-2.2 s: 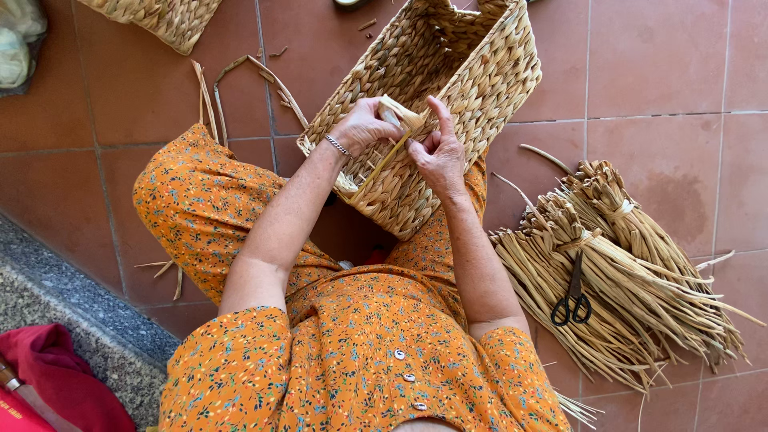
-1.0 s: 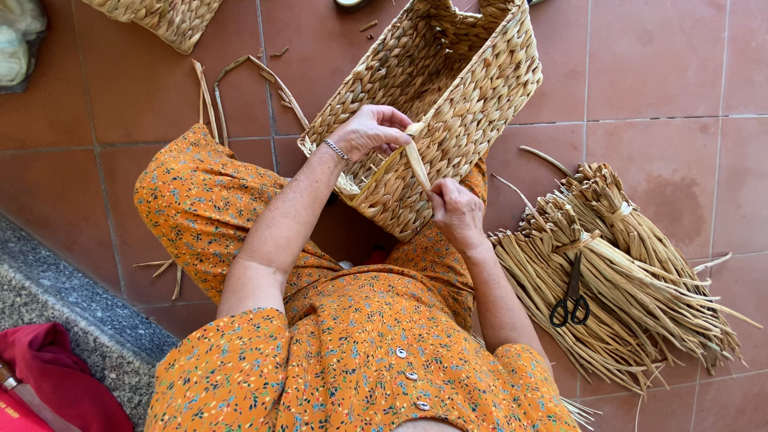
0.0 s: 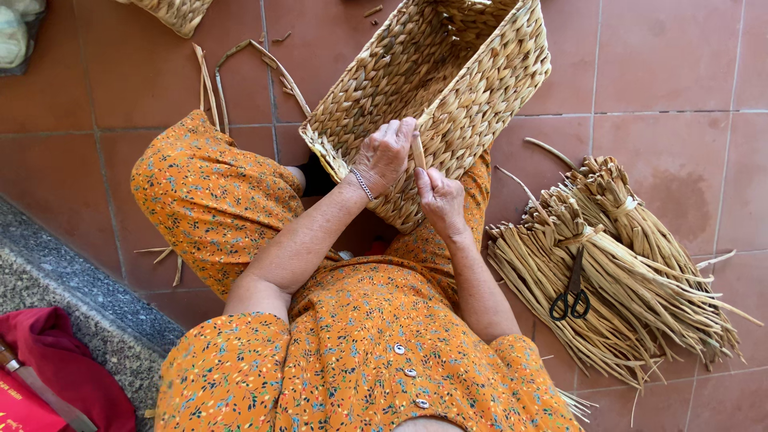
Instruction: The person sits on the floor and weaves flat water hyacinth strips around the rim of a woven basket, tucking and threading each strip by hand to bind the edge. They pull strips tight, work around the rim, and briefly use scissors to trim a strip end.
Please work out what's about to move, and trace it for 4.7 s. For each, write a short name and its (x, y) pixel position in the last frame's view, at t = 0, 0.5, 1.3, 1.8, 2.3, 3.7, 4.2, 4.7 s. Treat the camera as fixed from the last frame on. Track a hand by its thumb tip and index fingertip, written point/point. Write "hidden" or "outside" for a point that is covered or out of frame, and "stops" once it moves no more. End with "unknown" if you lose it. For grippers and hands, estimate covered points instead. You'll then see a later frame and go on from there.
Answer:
short flat water hyacinth strip: (419, 150) (421, 150) (386, 102) (401, 117) (400, 113) (411, 118) (418, 149) (415, 145)
left hand: (412, 134)/(409, 125) (417, 126)/(409, 125) (407, 112)/(409, 127) (376, 114)/(395, 95) (394, 112)/(395, 107) (410, 122)/(410, 113) (403, 140)/(415, 120) (420, 121)/(410, 123)
right hand: (417, 170)/(424, 183) (421, 173)/(421, 191) (419, 128)/(421, 117) (416, 136)/(420, 105) (417, 136)/(421, 108) (415, 142)/(424, 132) (431, 179)/(435, 182) (421, 157)/(419, 165)

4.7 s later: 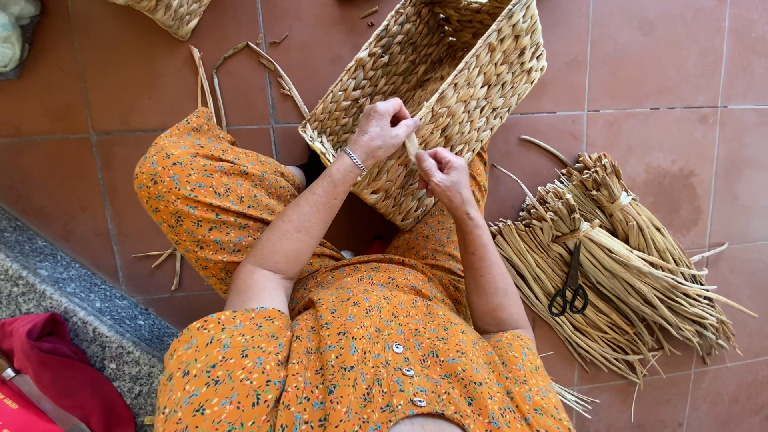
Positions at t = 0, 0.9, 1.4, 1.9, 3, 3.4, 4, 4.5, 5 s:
short flat water hyacinth strip: (413, 144) (412, 148) (412, 148) (387, 116) (395, 122) (399, 123) (403, 126) (412, 151) (409, 152)
left hand: (417, 120)/(407, 123) (413, 131)/(403, 135) (397, 147)/(408, 115) (390, 116)/(392, 109) (389, 123)/(391, 117) (398, 134)/(397, 122) (393, 130)/(394, 114) (405, 143)/(406, 127) (403, 142)/(397, 138)
right hand: (419, 155)/(417, 164) (409, 170)/(416, 182) (414, 169)/(418, 186) (414, 129)/(411, 114) (406, 146)/(408, 114) (406, 149)/(419, 106) (406, 147)/(413, 149) (423, 164)/(425, 164) (412, 166)/(415, 178)

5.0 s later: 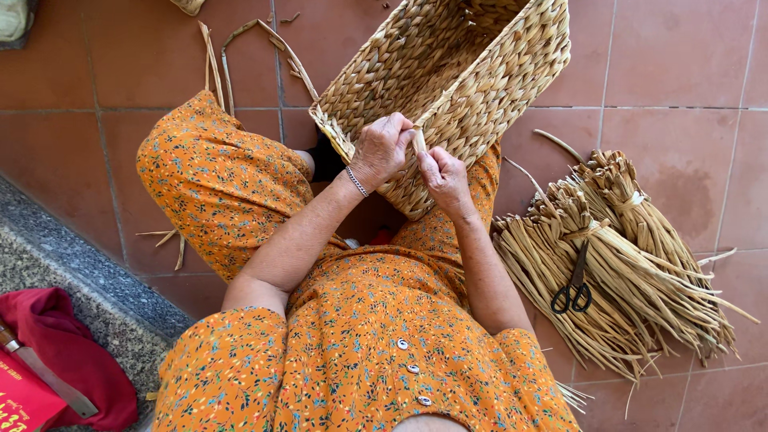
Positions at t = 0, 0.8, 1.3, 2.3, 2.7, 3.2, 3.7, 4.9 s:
short flat water hyacinth strip: (419, 142) (419, 131) (403, 116) (412, 119) (413, 120) (415, 122) (421, 140) (418, 137)
left hand: (413, 130)/(407, 127) (419, 125)/(416, 122) (403, 113)/(406, 96) (407, 116)/(408, 112) (406, 119)/(410, 107) (408, 121)/(410, 117) (422, 124)/(413, 129) (421, 118)/(409, 123)
right hand: (421, 156)/(423, 168) (411, 141)/(418, 152) (419, 119)/(423, 113) (420, 136)/(422, 105) (417, 136)/(423, 102) (413, 139)/(425, 133) (428, 149)/(428, 149) (416, 145)/(419, 153)

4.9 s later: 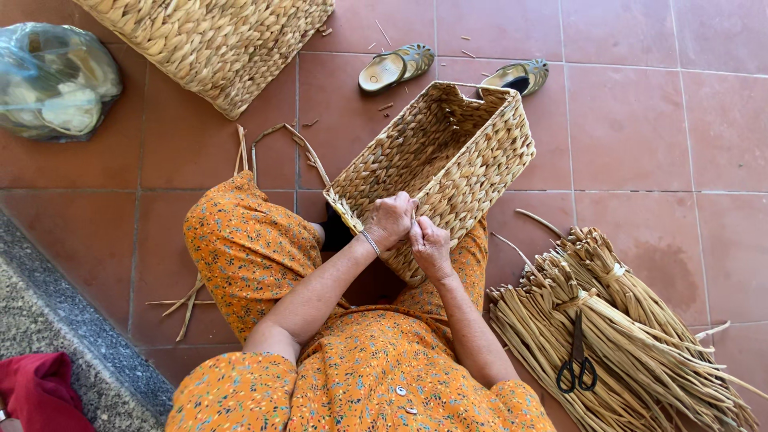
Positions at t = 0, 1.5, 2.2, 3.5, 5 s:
rectangular woven basket: (432, 174) (435, 175) (436, 175) (426, 178) (410, 164)
short flat water hyacinth strip: (414, 216) (403, 212) (403, 208) (389, 214) (342, 180)
left hand: (416, 200)/(406, 205) (398, 215)/(402, 208) (394, 205)/(397, 204) (385, 208)/(382, 209) (341, 168)/(336, 176)
right hand: (412, 223)/(416, 230) (403, 221)/(417, 223) (404, 221)/(417, 228) (391, 224)/(396, 225) (476, 295)/(494, 285)

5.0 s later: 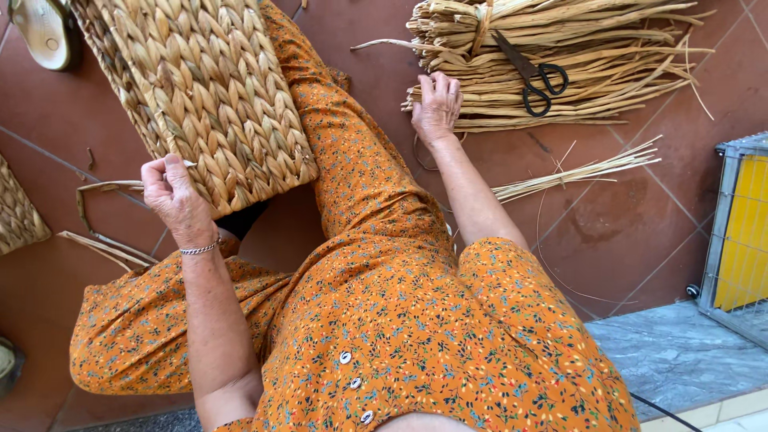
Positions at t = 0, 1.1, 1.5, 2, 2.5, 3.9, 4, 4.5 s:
rectangular woven basket: (198, 84) (166, 116) stops
long flat water hyacinth strip: hidden (338, 175) (314, 203) (299, 171) (286, 164) (310, 49) (311, 61) (320, 129)
left hand: (170, 157)/(179, 167) (203, 235)/(216, 229) (216, 251)/(198, 236) (209, 221)/(206, 205) (283, 171)/(281, 161) (327, 93)/(320, 90) (326, 99)/(319, 96) (305, 158)/(304, 156)
right hand: (414, 102)/(418, 76) (275, 217)/(266, 205) (320, 197)/(315, 194) (325, 156)/(325, 152) (289, 167)/(278, 158) (332, 69)/(334, 69) (331, 73)/(331, 73) (335, 129)/(322, 122)

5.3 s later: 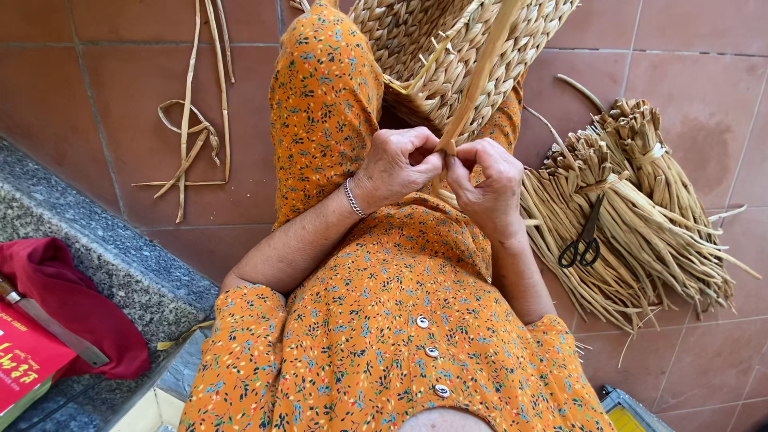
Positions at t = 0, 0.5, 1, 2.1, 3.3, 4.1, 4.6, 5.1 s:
long flat water hyacinth strip: (450, 142) (468, 134) (471, 143) (375, 110) (331, 32) (412, 122) hidden hidden
narrow water hyacinth offcut: hidden hidden hidden (596, 260) (581, 289) (676, 303) hidden hidden
left hand: (441, 153)/(441, 148) (459, 141)/(462, 135) (461, 141)/(457, 138) (277, 25)/(280, 15) outside (316, 81)/(316, 77) (418, 161)/(432, 143) (437, 156)/(448, 132)
right hand: (451, 157)/(458, 161) (468, 144)/(471, 141) (471, 160)/(470, 157) (686, 272)/(660, 270) (631, 263)/(653, 260) (550, 169)/(542, 159) unknown

